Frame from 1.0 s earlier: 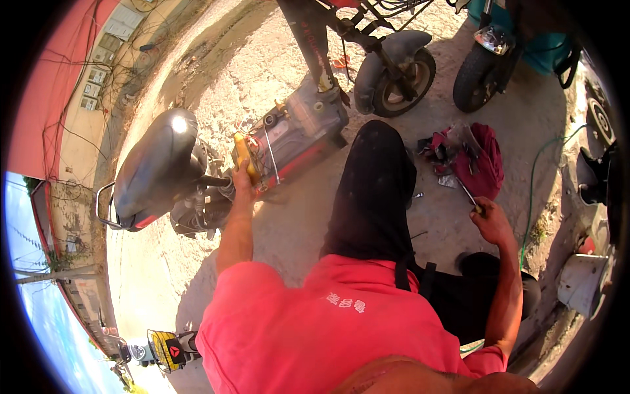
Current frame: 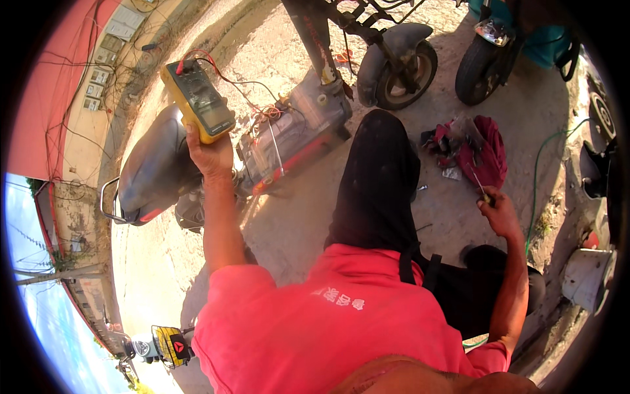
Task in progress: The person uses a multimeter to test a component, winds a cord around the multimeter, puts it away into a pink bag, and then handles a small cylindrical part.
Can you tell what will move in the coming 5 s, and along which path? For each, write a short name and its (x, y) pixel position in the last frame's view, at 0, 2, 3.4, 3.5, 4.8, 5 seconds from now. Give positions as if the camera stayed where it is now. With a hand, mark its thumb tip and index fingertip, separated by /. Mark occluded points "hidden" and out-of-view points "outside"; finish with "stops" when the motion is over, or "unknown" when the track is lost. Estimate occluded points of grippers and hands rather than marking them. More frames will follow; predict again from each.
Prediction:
yellow multimeter with test leads: (198, 100) (552, 152) (457, 200) (456, 223) (463, 170) (462, 104)
left hand: (188, 126)/(195, 101) (517, 193)/(534, 137) (433, 209)/(452, 184) (427, 228)/(453, 208) (432, 178)/(461, 172) (414, 113)/(465, 104)
right hand: (482, 204)/(481, 194) (525, 186)/(511, 154) (527, 190)/(522, 178) (528, 188)/(521, 177) (484, 197)/(480, 185) (488, 195)/(483, 181)

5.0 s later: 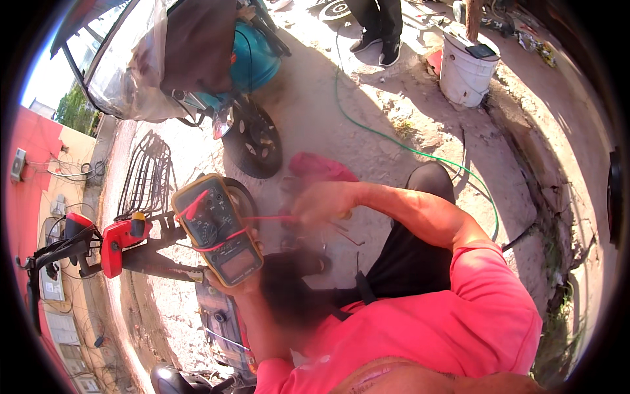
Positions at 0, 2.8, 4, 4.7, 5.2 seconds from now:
yellow multimeter with test leads: (218, 231) (202, 204) (287, 191) (293, 194) (294, 211)
yellow-handled screwdriver: hidden hidden (322, 213) (327, 211) (333, 225)
left hand: (205, 273)/(222, 224) (219, 226)/(194, 211) (292, 216)/(276, 200) (252, 209)/(257, 198) (269, 212)/(291, 203)
right hand: (306, 224)/(300, 219) (297, 208)/(295, 208) (298, 178)/(296, 188) (299, 178)/(292, 185) (295, 202)/(293, 203)

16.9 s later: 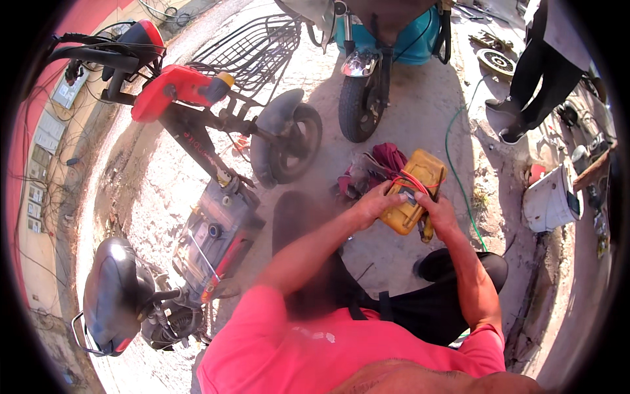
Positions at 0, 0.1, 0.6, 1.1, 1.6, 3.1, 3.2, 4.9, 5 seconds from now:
yellow multimeter with test leads: (412, 191) (413, 192) (408, 195) (425, 192) (412, 194) (364, 149) (370, 151) (478, 204) (478, 206)
yellow-handled screwdriver: (427, 224) (428, 224) (425, 226) (415, 226) (419, 231) (392, 259) (389, 269) (479, 168) (479, 168)
left hand: (406, 194)/(408, 187) (406, 194)/(407, 187) (401, 196)/(401, 190) (395, 198)/(395, 187) (399, 199)/(398, 190) (315, 160)/(345, 149) (313, 160)/(342, 149) (388, 198)/(394, 198) (390, 201)/(396, 200)
right hand: (419, 193)/(417, 192) (418, 194)/(417, 193) (414, 197)/(413, 197) (410, 201)/(408, 192) (407, 206)/(407, 196) (387, 236)/(384, 243) (382, 250)/(379, 255) (410, 212)/(390, 216) (408, 214)/(390, 218)

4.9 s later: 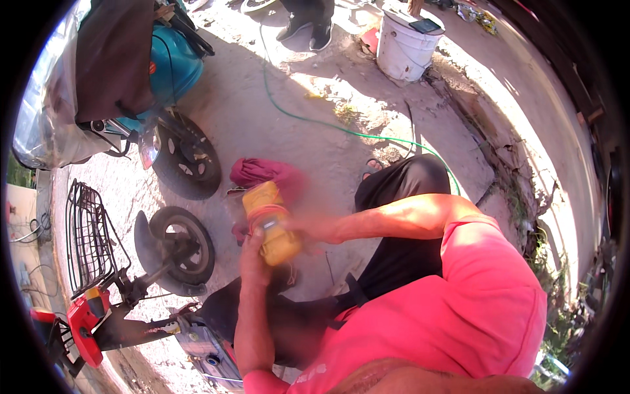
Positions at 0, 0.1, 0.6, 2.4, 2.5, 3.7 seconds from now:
yellow multimeter with test leads: (271, 223) (274, 222) (296, 217) (412, 14) stops
left hand: (257, 230)/(265, 219) (261, 230)/(269, 218) (263, 228)/(269, 218) (298, 227)/(290, 222) (301, 228)/(292, 221) (184, 243)/(199, 229)
right hand: (282, 222)/(278, 233) (283, 224)/(280, 234) (285, 231)/(286, 237) (390, 77)/(390, 84) (379, 89)/(378, 96) (262, 133)/(257, 151)

